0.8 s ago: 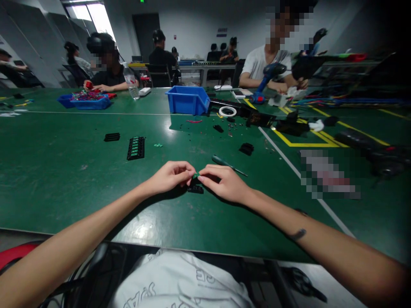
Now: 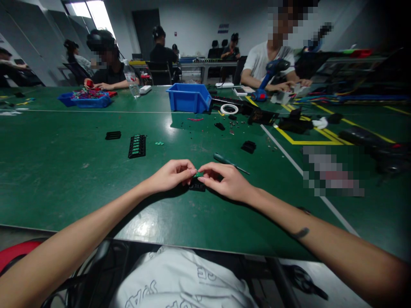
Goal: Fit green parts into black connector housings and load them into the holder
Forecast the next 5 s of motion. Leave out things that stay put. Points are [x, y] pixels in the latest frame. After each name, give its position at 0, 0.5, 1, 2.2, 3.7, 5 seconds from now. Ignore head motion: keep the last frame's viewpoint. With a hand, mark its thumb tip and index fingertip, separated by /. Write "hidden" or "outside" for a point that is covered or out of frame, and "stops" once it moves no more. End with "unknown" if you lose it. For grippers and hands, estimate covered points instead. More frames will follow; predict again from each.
left hand: [198, 171]/[194, 177] [197, 171]/[194, 178] [189, 165]/[182, 175] [189, 184]/[195, 179] [193, 187]/[191, 184] [185, 181]/[190, 181]

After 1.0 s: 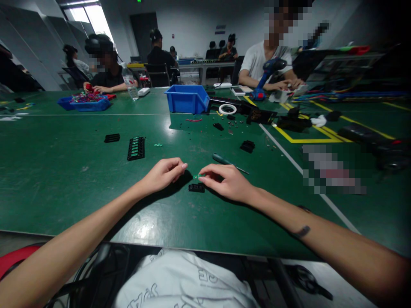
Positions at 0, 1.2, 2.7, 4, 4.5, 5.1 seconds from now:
small green insert: [196, 177] [198, 170] [194, 181] [195, 181] [189, 176] [189, 173]
left hand: [188, 166]/[181, 177] [188, 186]/[194, 181] [192, 188]/[190, 185] [184, 182]/[189, 182] [181, 183]/[191, 186] [185, 176]/[192, 171]
right hand: [200, 180]/[199, 177] [203, 174]/[202, 172] [198, 185]/[197, 183] [202, 186]/[199, 181] [202, 190]/[198, 188] [202, 187]/[196, 182]

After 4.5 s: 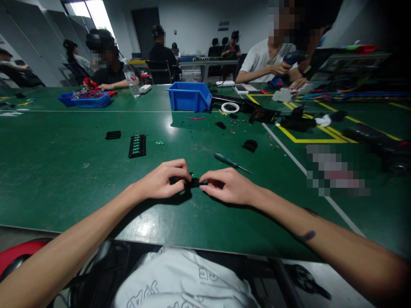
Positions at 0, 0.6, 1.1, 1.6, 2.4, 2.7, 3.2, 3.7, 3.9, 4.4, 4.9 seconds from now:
small green insert: [191, 175] [190, 172] [190, 172] [197, 177] [199, 180] [200, 181] [197, 182] [197, 179] [196, 179] [195, 181] [195, 183]
left hand: [183, 182]/[192, 185] [187, 175]/[194, 170] [189, 174]/[189, 175] [194, 178]/[199, 179] [195, 179]/[199, 181] [195, 181]/[201, 184] [194, 182]/[200, 183] [191, 182]/[193, 179] [194, 189]/[193, 182] stops
right hand: [203, 189]/[200, 186] [204, 185]/[198, 180] [203, 183]/[198, 177] [204, 181]/[199, 179] [204, 184]/[196, 174] [204, 185]/[195, 176] [202, 187]/[198, 184] stops

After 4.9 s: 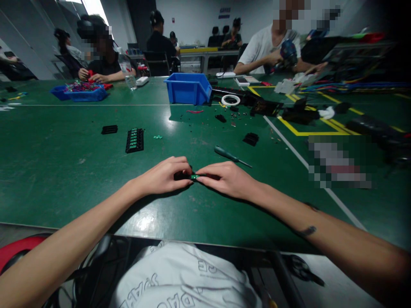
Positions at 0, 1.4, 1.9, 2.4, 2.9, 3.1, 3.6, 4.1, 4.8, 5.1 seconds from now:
left hand: [192, 183]/[192, 179] [184, 177]/[194, 181] [185, 176]/[194, 181] [184, 177]/[193, 181] [184, 177]/[194, 181] [184, 177]/[194, 181] [185, 176]/[192, 178] [187, 167]/[181, 173] [143, 130]/[141, 136] [102, 132]/[99, 128]
right hand: [200, 180]/[195, 177] [204, 180]/[200, 181] [204, 180]/[198, 180] [203, 181]/[197, 180] [203, 181]/[198, 180] [203, 180]/[197, 178] [203, 180]/[196, 178] [217, 159]/[211, 158] [254, 133]/[252, 132] [253, 132]/[251, 129]

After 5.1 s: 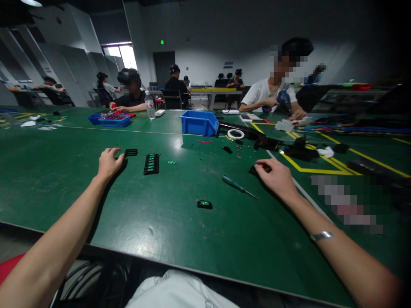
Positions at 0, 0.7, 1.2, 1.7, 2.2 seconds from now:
thin black cover frame: hidden [128, 156] [186, 178] [213, 195] [208, 194]
left hand: [126, 154]/[124, 151] [133, 158]/[128, 160] [185, 180]/[184, 179] [209, 204]/[216, 198] [206, 201]/[210, 193]
right hand: [257, 166]/[256, 163] [248, 167]/[245, 166] [236, 176]/[232, 175] [216, 198]/[211, 193] [214, 201]/[209, 192]

